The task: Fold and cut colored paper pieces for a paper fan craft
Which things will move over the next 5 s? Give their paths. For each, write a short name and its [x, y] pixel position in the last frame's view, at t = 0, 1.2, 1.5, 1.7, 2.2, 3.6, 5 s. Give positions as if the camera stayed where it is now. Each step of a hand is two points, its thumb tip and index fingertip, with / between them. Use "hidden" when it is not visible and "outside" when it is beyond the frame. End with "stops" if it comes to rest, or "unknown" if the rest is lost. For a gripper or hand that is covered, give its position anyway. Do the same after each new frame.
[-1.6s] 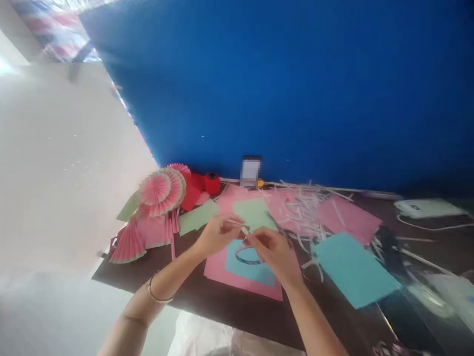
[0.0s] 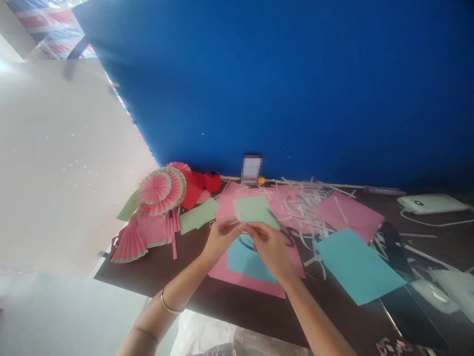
narrow green paper strip: [238, 224] [231, 214] [230, 215] [230, 216] [227, 213] stops
left hand: [244, 224]/[245, 223] [230, 209]/[237, 208] [233, 211]/[238, 210] [238, 214]/[241, 213] [230, 208]/[233, 205] [235, 223]/[233, 210] [237, 223]/[232, 206]
right hand: [247, 226]/[244, 227] [264, 241]/[240, 222] [262, 240]/[242, 224] [261, 241]/[241, 226] [261, 241]/[245, 226] [249, 241]/[239, 229] [254, 242]/[239, 228]

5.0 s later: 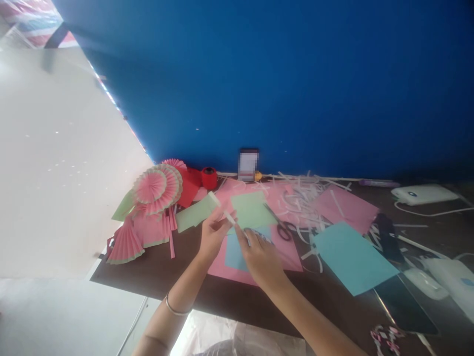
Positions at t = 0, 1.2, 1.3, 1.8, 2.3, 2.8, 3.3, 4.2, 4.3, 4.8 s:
roll of double-sided tape: [254, 236] [255, 234] [255, 234] [258, 231] [262, 239] [270, 258] [272, 261] [278, 252] [288, 253] [294, 264]
narrow green paper strip: [221, 208] [217, 204] [217, 204] [221, 206] [209, 202] [243, 239] [244, 245] [231, 228] [214, 206] [194, 235]
left hand: [233, 220]/[228, 203] [228, 210]/[220, 195] [228, 210]/[220, 195] [235, 209]/[227, 196] [240, 223]/[242, 207] [246, 237]/[249, 243] [252, 243]/[251, 249] [241, 219]/[244, 228] [226, 206]/[230, 206] [221, 230]/[227, 231]
right hand: [251, 238]/[236, 225] [253, 239]/[239, 226] [254, 239]/[240, 226] [249, 236]/[244, 227] [256, 227]/[253, 229] [259, 241]/[258, 245] [263, 243]/[259, 249] [271, 244]/[264, 244] [284, 247]/[278, 243] [293, 257]/[288, 254]

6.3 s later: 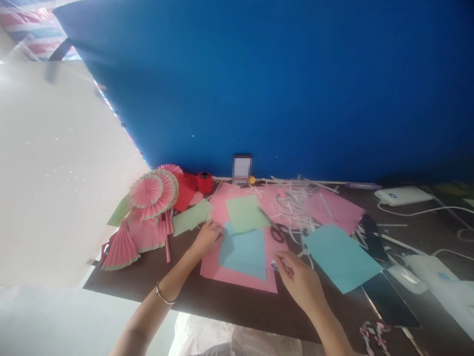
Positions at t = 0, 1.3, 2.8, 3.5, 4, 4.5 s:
roll of double-sided tape: [281, 265] [257, 239] hidden hidden hidden [253, 253]
narrow green paper strip: hidden [242, 244] [248, 239] [264, 277] hidden hidden
left hand: [224, 236]/[223, 238] [244, 246]/[239, 240] [241, 231]/[247, 235] [251, 235]/[257, 241] [251, 235]/[261, 237] [248, 240]/[256, 233]
right hand: [278, 260]/[275, 259] [254, 248]/[244, 247] [263, 236]/[257, 229] [256, 241]/[251, 235] stops

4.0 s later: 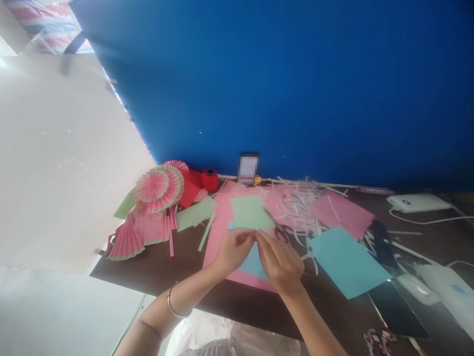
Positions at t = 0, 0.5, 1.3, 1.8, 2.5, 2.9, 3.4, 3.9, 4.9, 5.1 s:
narrow green paper strip: hidden hidden [251, 264] [245, 253] [245, 264] [257, 260] [245, 255] [235, 240] [249, 255] [250, 252]
left hand: [256, 234]/[266, 236] [252, 238]/[261, 232] [253, 235]/[261, 230] [247, 232]/[254, 231] [248, 231]/[248, 228] [250, 233]/[242, 227] [245, 230]/[237, 230] [237, 235]/[241, 240] [238, 240]/[248, 233] [236, 235]/[244, 228]
right hand: [260, 239]/[255, 233] [260, 238]/[254, 236] [259, 243]/[250, 234] [255, 241]/[246, 229] [258, 237]/[253, 236] [255, 236]/[251, 234] [254, 235]/[252, 234] [252, 234]/[249, 238] [250, 236]/[246, 241] [250, 238]/[244, 238]

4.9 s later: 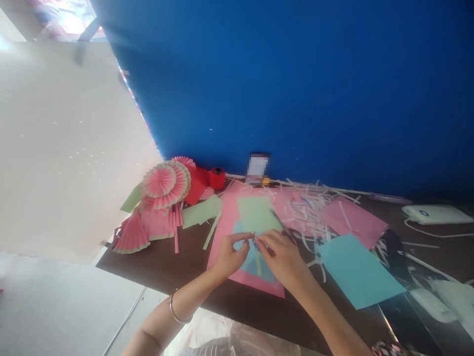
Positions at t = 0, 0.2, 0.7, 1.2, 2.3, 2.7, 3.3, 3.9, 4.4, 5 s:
roll of double-sided tape: [263, 247] [262, 248] [264, 247] [265, 248] [269, 238] [278, 247] [263, 257] [261, 260] stops
narrow green paper strip: [258, 259] [259, 256] [247, 230] [248, 239] [246, 256] [255, 257] [257, 251] [257, 242] stops
left hand: [246, 242]/[258, 236] [245, 237]/[253, 231] [245, 231]/[247, 224] [238, 231]/[247, 227] [237, 229]/[238, 228] [242, 230]/[245, 226] [247, 235]/[253, 228] [253, 237]/[254, 229] stops
right hand: [260, 240]/[255, 244] [260, 242]/[253, 241] [258, 242]/[248, 236] [259, 240]/[250, 240] [262, 231]/[255, 223] [270, 240]/[266, 231] [267, 253]/[265, 253] [263, 248]/[262, 251] [264, 251]/[263, 255] [263, 248]/[261, 252]

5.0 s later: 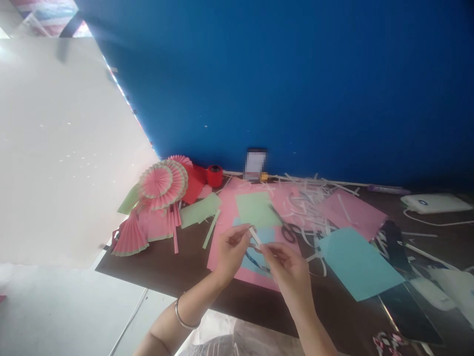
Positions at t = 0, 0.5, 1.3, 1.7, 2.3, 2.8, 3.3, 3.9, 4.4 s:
roll of double-sided tape: [258, 258] [259, 257] [260, 255] [263, 249] [269, 240] [267, 221] [265, 215] [267, 213] [265, 211]
narrow green paper strip: [255, 238] [256, 239] [256, 236] [256, 236] [251, 222] [249, 207] [251, 201] [251, 198] [250, 196]
left hand: [251, 232]/[252, 226] [251, 233]/[252, 227] [250, 229]/[252, 226] [252, 227]/[254, 225] [247, 218]/[244, 210] [248, 202]/[245, 197] [253, 201]/[256, 203] [248, 193]/[253, 197] [247, 190]/[250, 193]
right hand: [262, 245]/[260, 249] [262, 245]/[260, 247] [261, 241]/[260, 244] [261, 240]/[260, 245] [262, 234]/[260, 230] [261, 224]/[253, 216] [261, 211]/[254, 203] [261, 208]/[254, 205] [266, 215]/[253, 203]

